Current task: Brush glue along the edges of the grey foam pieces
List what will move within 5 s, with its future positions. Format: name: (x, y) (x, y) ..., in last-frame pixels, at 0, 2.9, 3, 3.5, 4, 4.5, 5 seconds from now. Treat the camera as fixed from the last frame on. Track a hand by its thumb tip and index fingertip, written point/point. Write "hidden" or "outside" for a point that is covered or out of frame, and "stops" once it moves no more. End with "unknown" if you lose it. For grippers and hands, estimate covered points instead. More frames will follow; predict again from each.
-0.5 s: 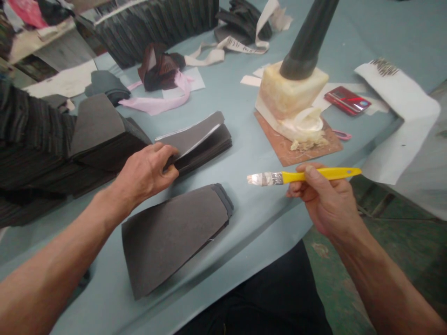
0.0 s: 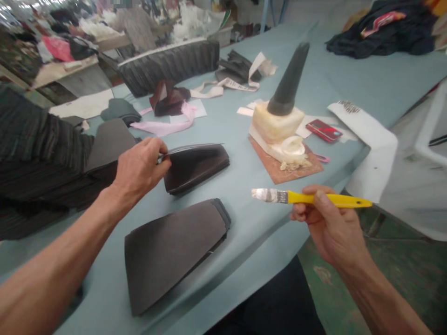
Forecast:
glue brush with yellow handle: (311, 198) outside outside outside (278, 313) (244, 265) (242, 296)
grey foam piece with glued edges: (194, 154) outside outside outside outside (144, 310) (142, 308)
left hand: (165, 158)/(166, 156) outside outside outside outside outside outside/(96, 322)
right hand: (316, 191)/(302, 193) outside outside unknown

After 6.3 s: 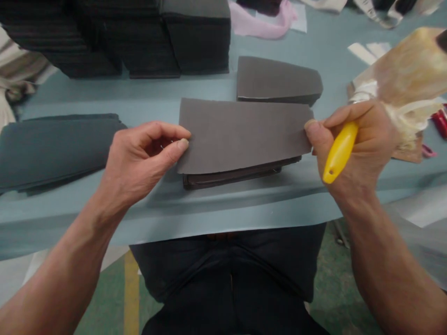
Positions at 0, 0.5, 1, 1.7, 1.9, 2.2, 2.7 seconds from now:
glue brush with yellow handle: (349, 135) (351, 137) (345, 141) (338, 141) stops
grey foam piece with glued edges: (243, 136) (251, 142) (249, 143) (247, 143) (247, 144) (247, 144) (243, 144)
left hand: (195, 142)/(189, 140) (199, 151)/(198, 150) (200, 151)/(203, 152) (196, 156)/(201, 155) stops
right hand: (305, 127)/(323, 128) (308, 131)/(327, 134) (306, 134)/(324, 136) (302, 134)/(319, 139) (304, 134)/(317, 139) stops

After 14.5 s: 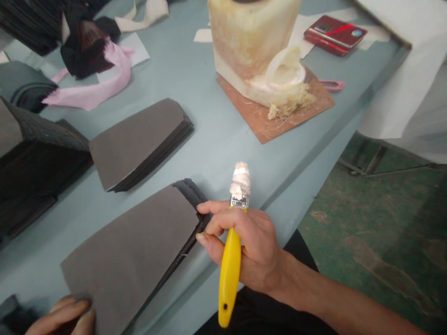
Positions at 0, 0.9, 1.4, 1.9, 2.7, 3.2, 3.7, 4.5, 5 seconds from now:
glue brush with yellow handle: (233, 244) (230, 260) (214, 284) (208, 276) hidden hidden hidden (96, 106) (199, 102)
grey foam piece with glued edges: (131, 256) (124, 257) (114, 264) (109, 283) hidden hidden hidden (42, 193) (125, 158)
right hand: (198, 237)/(208, 236) (190, 273)/(194, 273) (180, 312)/(172, 314) (158, 264)/(173, 265) unknown

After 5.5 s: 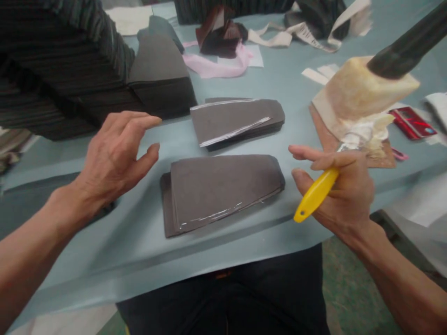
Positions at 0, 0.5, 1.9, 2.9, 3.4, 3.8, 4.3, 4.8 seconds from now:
glue brush with yellow handle: (328, 179) (306, 192) (275, 182) (288, 176) (243, 171) stops
stack of grey foam pieces: (222, 191) (222, 191) (214, 189) (203, 196) (196, 201) stops
left hand: (160, 148)/(156, 124) (195, 232)/(190, 207) (189, 213)/(158, 182) unknown
right hand: (288, 171)/(306, 168) (272, 187)/(291, 186) (246, 183)/(269, 172) (248, 178)/(272, 166) (222, 181)/(225, 172) (219, 178)/(228, 175) stops

